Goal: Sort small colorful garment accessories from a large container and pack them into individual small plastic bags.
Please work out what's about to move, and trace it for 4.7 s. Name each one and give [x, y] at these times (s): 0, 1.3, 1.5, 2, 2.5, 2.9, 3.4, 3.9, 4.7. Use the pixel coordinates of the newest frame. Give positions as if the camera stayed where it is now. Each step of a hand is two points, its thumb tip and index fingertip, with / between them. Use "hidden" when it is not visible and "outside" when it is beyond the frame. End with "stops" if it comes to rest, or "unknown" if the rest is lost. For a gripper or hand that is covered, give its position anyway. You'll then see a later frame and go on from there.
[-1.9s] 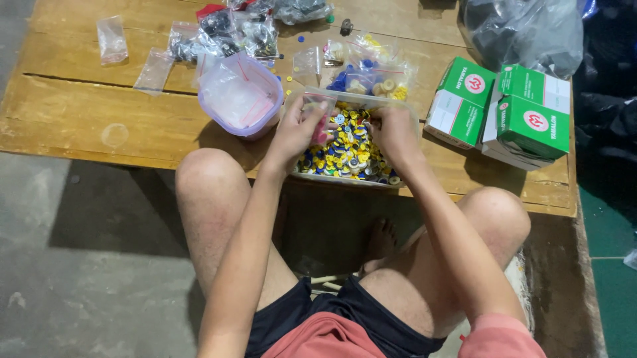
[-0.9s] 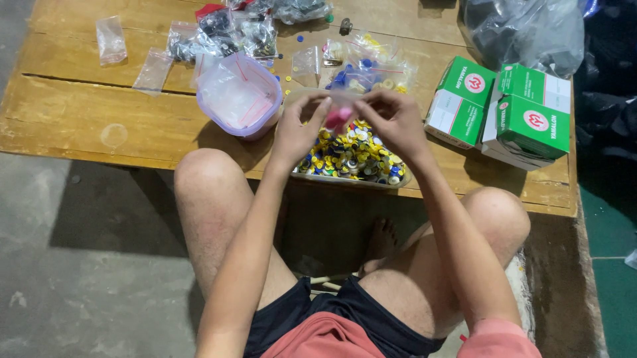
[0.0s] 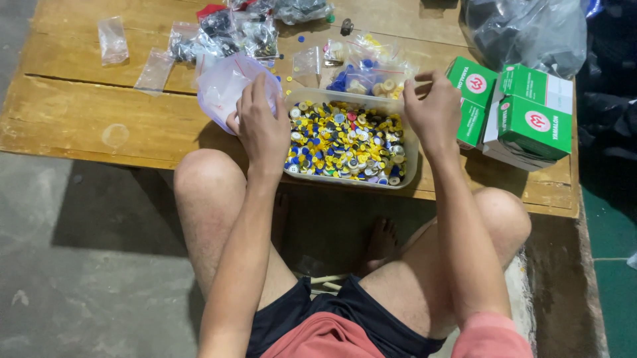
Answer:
small clear zip bag for yellow buttons: hidden [264, 81] [329, 107] [346, 109] [338, 134] [333, 135] [340, 124] stops
left hand: [279, 96]/[264, 75] [269, 81]/[258, 61] [324, 96]/[326, 91] [337, 102]/[335, 96] [326, 92]/[344, 86] [340, 111]/[342, 100] [345, 109]/[351, 108] [353, 125]/[354, 124] [347, 115]/[358, 108]
right hand: [408, 82]/[416, 80] [352, 110]/[351, 107] [336, 122]/[339, 94] [352, 107]/[357, 92] [349, 113]/[345, 109] [349, 108]/[346, 103] [358, 109]/[347, 107] [365, 115]/[355, 119] [352, 127]/[346, 122]

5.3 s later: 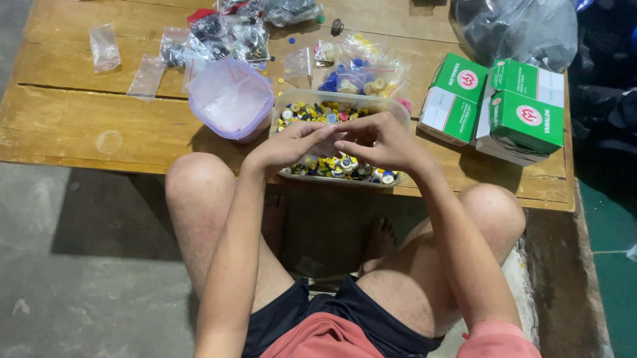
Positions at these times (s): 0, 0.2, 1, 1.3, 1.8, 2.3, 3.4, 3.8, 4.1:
small clear zip bag for yellow buttons: [324, 142] [313, 127] [313, 118] [315, 119] [320, 122] [324, 121] [307, 108] stops
left hand: [334, 125]/[351, 135] [324, 110]/[329, 109] [337, 116]/[324, 94] [340, 128]/[330, 93] [344, 134]/[338, 100] [343, 112]/[347, 105] [314, 91]/[317, 90] [318, 95]/[320, 89] [322, 98]/[323, 91]
right hand: [341, 146]/[327, 128] [340, 114]/[334, 99] [341, 131]/[338, 126] [346, 122]/[346, 113] [342, 119]/[342, 108] [346, 110]/[344, 100] [351, 133]/[351, 131] [346, 136]/[343, 131] [346, 136]/[341, 132]

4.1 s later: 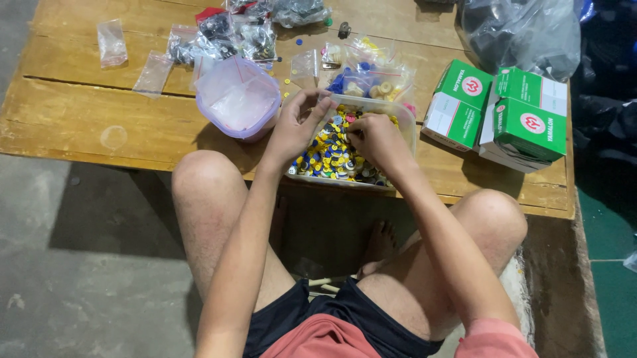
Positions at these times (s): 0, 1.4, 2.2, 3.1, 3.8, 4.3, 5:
small clear zip bag for yellow buttons: [317, 109] [317, 111] [323, 119] [320, 112] [325, 117] [332, 120] [324, 118]
left hand: [332, 99]/[332, 92] [318, 91]/[326, 95] [341, 107]/[337, 101] [320, 93]/[332, 96] [344, 110]/[339, 104] [351, 119]/[345, 109] [337, 103]/[341, 105]
right hand: [352, 138]/[347, 134] [362, 122]/[362, 117] [359, 118]/[357, 117] [360, 133]/[356, 129] [356, 123]/[354, 120] [362, 109]/[361, 103] [353, 146]/[348, 143]

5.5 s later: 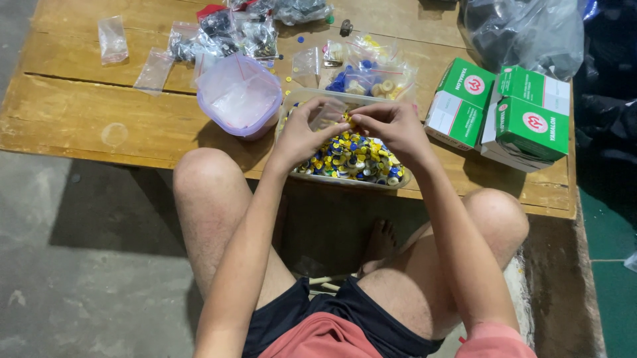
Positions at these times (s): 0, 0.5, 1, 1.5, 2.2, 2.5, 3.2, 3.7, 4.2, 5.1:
small clear zip bag for yellow buttons: [327, 117] [322, 115] [339, 120] [321, 119] [312, 119] [311, 113] [329, 118] [337, 131] [339, 126] [317, 123]
left hand: [349, 126]/[343, 101] [339, 101]/[342, 111] [355, 118]/[360, 109] [315, 86]/[336, 103] [308, 87]/[325, 93] [324, 93]/[327, 92] [348, 117]/[340, 101] [355, 144]/[350, 116] [360, 139]/[351, 110] [322, 98]/[327, 103]
right hand: [351, 119]/[349, 112] [352, 112]/[351, 105] [349, 108]/[349, 98] [356, 135]/[356, 132] [342, 161]/[338, 148] [343, 151]/[340, 146] [371, 107]/[363, 110] [369, 130]/[349, 119] [375, 106]/[362, 85] [354, 143]/[354, 142]

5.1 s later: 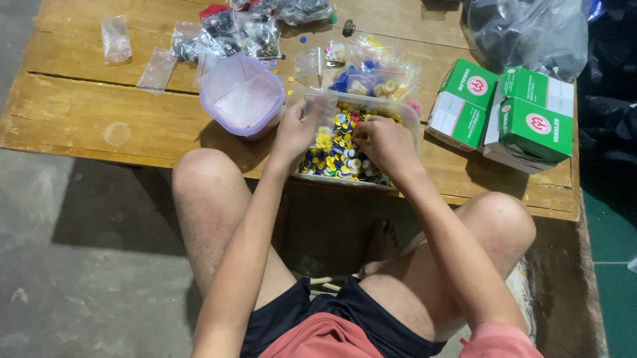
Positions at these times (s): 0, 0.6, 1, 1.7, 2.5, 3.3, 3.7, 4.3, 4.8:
small clear zip bag for yellow buttons: [320, 121] [314, 112] [315, 113] [321, 114] [329, 120] [337, 123] [317, 108] [317, 111] [319, 113]
left hand: [325, 97]/[330, 102] [341, 112]/[316, 97] [343, 107]/[330, 108] [315, 94]/[323, 85] [349, 129]/[339, 98] [352, 136]/[350, 106] [311, 92]/[323, 93] [313, 92]/[326, 91] [317, 94]/[325, 96]
right hand: [356, 142]/[357, 141] [347, 145]/[341, 142] [345, 147]/[341, 144] [333, 170]/[328, 164] [347, 134]/[351, 133] [351, 118]/[349, 115] [334, 156]/[333, 152] [331, 154]/[325, 145] [340, 145]/[341, 145]

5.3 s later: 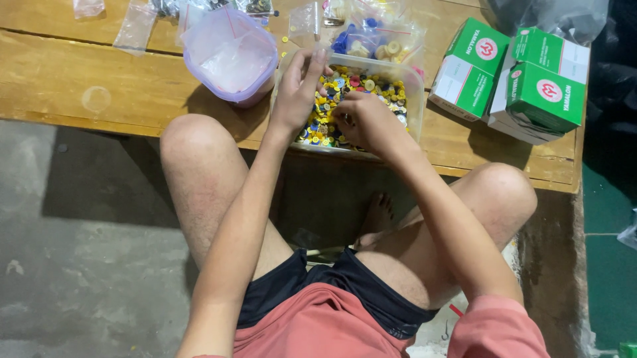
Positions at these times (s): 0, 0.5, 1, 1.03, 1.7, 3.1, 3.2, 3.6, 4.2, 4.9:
small clear zip bag for yellow buttons: [318, 74] [318, 73] [330, 81] [331, 81] [336, 85] [307, 72] [309, 75] [337, 91] [288, 67] [297, 74]
small yellow button: hidden hidden hidden hidden hidden hidden [334, 85] [362, 67] hidden hidden
left hand: [322, 53]/[329, 63] [329, 60]/[329, 51] [358, 91]/[339, 59] [358, 92]/[339, 60] [361, 99]/[350, 67] [326, 64]/[319, 57] [329, 71]/[321, 65] [345, 75]/[355, 89] [264, 39]/[306, 36] [284, 40]/[306, 39]
right hand: [338, 120]/[335, 120] [330, 119]/[332, 120] [367, 79]/[364, 79] [368, 78]/[365, 78] [360, 81]/[351, 69] [330, 103]/[327, 101] [336, 90]/[337, 88] [363, 71]/[362, 68] [328, 102]/[322, 91] [334, 83]/[327, 83]

